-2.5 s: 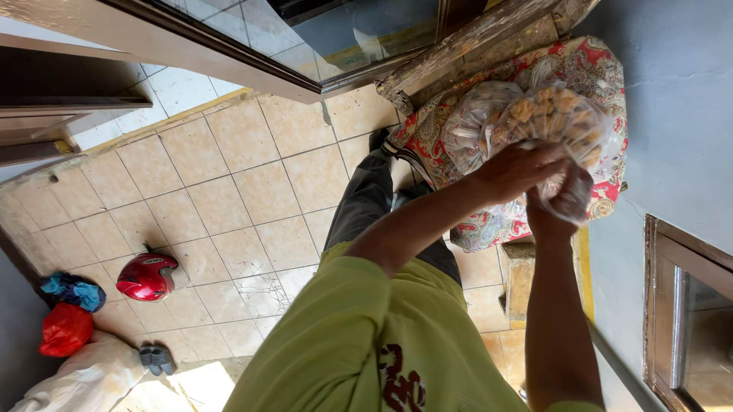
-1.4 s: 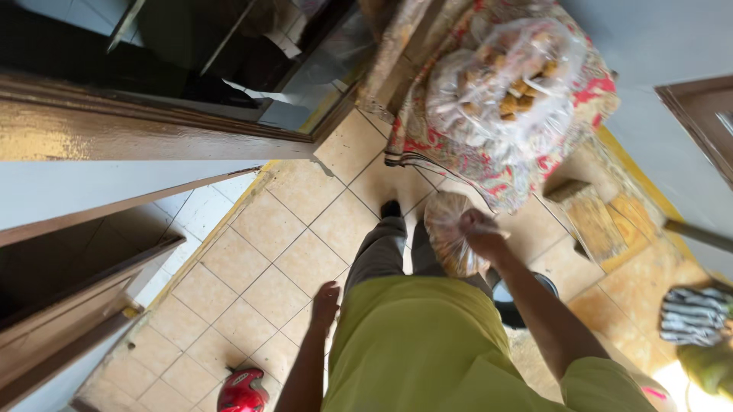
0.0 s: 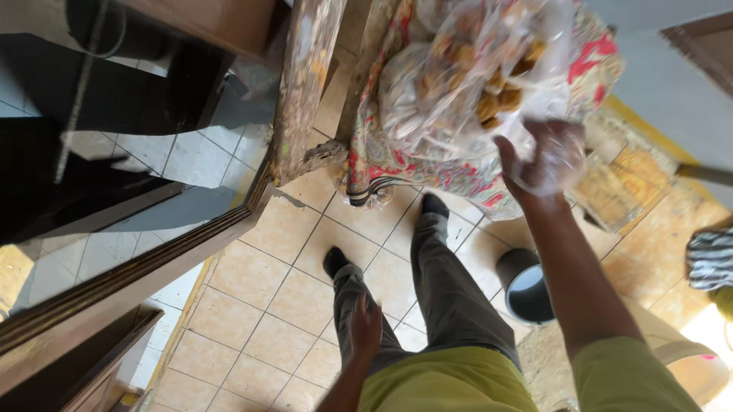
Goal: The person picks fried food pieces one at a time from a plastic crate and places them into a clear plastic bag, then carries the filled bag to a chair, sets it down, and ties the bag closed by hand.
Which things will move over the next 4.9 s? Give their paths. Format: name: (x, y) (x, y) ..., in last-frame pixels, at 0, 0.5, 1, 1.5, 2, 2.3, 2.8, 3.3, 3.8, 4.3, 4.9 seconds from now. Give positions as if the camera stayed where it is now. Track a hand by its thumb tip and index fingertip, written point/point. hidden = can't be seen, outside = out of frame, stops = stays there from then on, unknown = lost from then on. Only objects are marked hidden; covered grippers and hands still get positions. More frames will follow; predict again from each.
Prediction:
clear bag of fried tofu cubes: (490, 71) (517, 55) (522, 53) (643, 41) (557, 68) (515, 79) (502, 84) (495, 83) (502, 78) (510, 74) (507, 85)
left hand: (381, 299)/(365, 290) (487, 89)/(457, 84) (467, 124)/(437, 87) (522, 171)/(539, 128) (530, 82)/(533, 83) (516, 97)/(505, 72) (447, 117)/(451, 93) (477, 121)/(488, 78) (475, 106)/(478, 95) (514, 135)/(519, 137) (483, 79)/(483, 84)
right hand: (493, 143)/(511, 123) (616, 12)/outside outside outside (591, 74)/(576, 66) (520, 130)/(522, 121) (538, 103)/(546, 87) (504, 106)/(509, 74) (516, 103)/(516, 86) (519, 118)/(504, 111) (497, 107)/(488, 111)

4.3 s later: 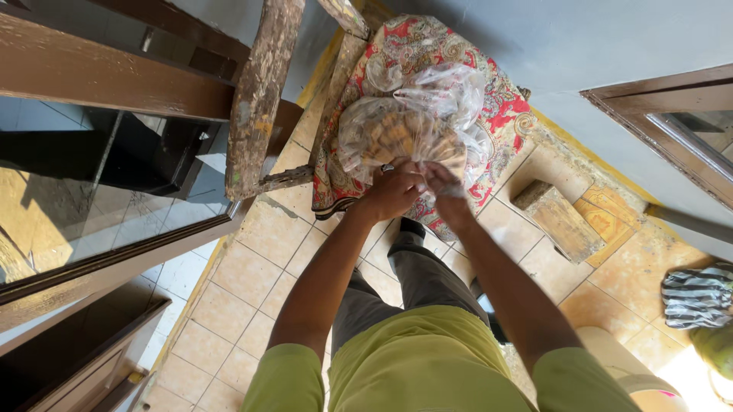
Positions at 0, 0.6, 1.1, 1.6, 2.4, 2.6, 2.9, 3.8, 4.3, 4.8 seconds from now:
clear bag of fried tofu cubes: (412, 140) (415, 146) (409, 140) (406, 150) (319, 279) (316, 270) (319, 251) (333, 238) stops
clear bag of grey meatballs: hidden hidden hidden hidden hidden hidden hidden (455, 164) (456, 173) (445, 210)
left hand: (417, 184)/(420, 185) (399, 140)/(404, 142) (405, 182)/(423, 159) (363, 194)/(362, 179) (321, 403)/(314, 387) (321, 408)/(314, 393) (324, 406)/(317, 390) (384, 269)/(375, 255) (451, 225)/(452, 221) (424, 273)/(423, 243)
right hand: (425, 170)/(416, 163) (410, 161)/(405, 163) (413, 176)/(410, 170) (416, 201)/(420, 182) (319, 301)/(328, 298) (305, 298)/(311, 290) (305, 298)/(310, 294) (474, 210)/(476, 205) (479, 226)/(482, 214) (439, 249)/(439, 238)

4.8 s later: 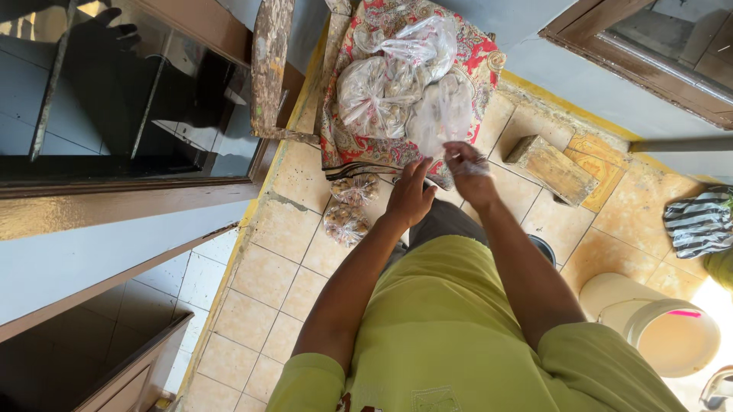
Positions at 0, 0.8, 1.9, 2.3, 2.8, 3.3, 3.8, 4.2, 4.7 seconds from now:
clear bag of grey meatballs: (442, 117) (450, 90) (458, 103) (459, 112) (458, 112) (454, 113) (455, 106) (455, 98) (454, 105)
left hand: (434, 188)/(428, 158) (470, 126)/(464, 107) (410, 161)/(422, 160) (422, 165)/(436, 161) (423, 160)/(433, 157) (415, 165)/(424, 164) (417, 151)/(420, 156) (419, 144)/(420, 151) (439, 163)/(444, 164)
right hand: (443, 153)/(441, 145) (474, 109)/(466, 98) (512, 81)/(501, 45) (510, 105)/(503, 64) (510, 107)/(500, 66) (509, 112)/(493, 73) (512, 89)/(493, 46) (507, 74)/(494, 32) (493, 87)/(495, 84)

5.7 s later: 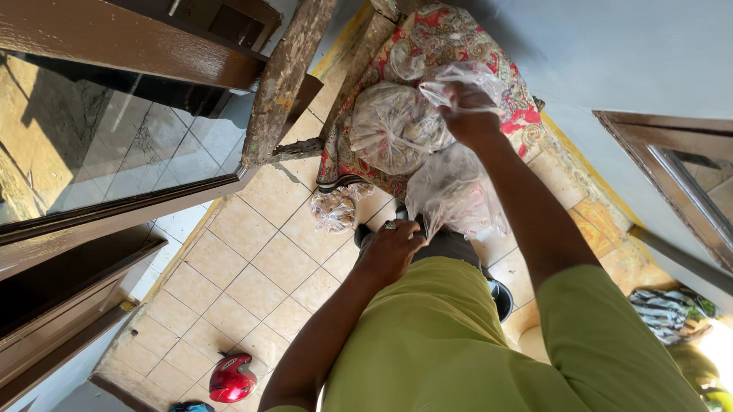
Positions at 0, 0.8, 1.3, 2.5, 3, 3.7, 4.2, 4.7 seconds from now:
clear red-printed bag of grey meatballs: (460, 92) (462, 112) (451, 121) (421, 142) (419, 144) (436, 155) (426, 154) (431, 144)
left hand: (413, 252)/(423, 242) (450, 152)/(443, 105) (441, 75)/(437, 74) (384, 174)/(378, 141) (380, 177)/(369, 141) (406, 197)/(396, 160) (374, 178)/(365, 147) (405, 165)/(392, 132)
right hand: (438, 103)/(444, 91) (442, 199)/(453, 192) (458, 208)/(463, 208) (497, 148)/(487, 135) (503, 138)/(494, 129) (514, 165)/(506, 161) (494, 172)/(486, 168) (496, 161)/(487, 152)

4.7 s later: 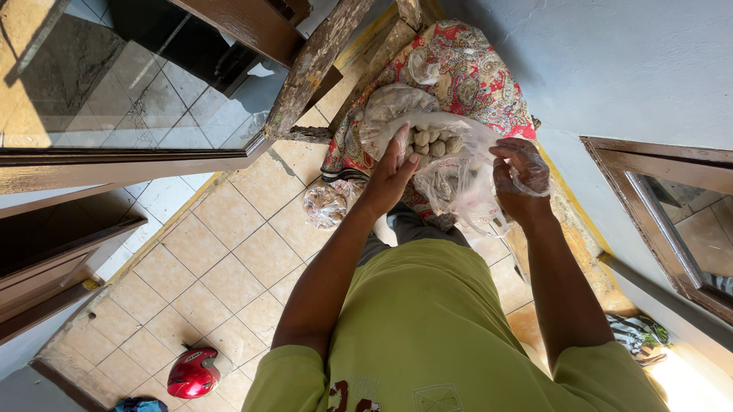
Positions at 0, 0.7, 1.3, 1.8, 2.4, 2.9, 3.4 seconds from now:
clear red-printed bag of grey meatballs: (440, 142) (437, 148) (444, 152) (449, 144) (483, 123) (485, 130) (472, 123)
left hand: (415, 157)/(406, 126) (388, 151)/(390, 156) (406, 166)/(407, 144) (416, 149)/(415, 126) (447, 129)/(459, 106) (461, 123)/(472, 104) (437, 124)/(440, 109)
right hand: (498, 163)/(491, 154) (502, 165)/(496, 157) (500, 168)/(495, 161) (510, 150)/(508, 145) (521, 186)/(519, 184) (530, 187)/(532, 177) (523, 172)/(537, 161)

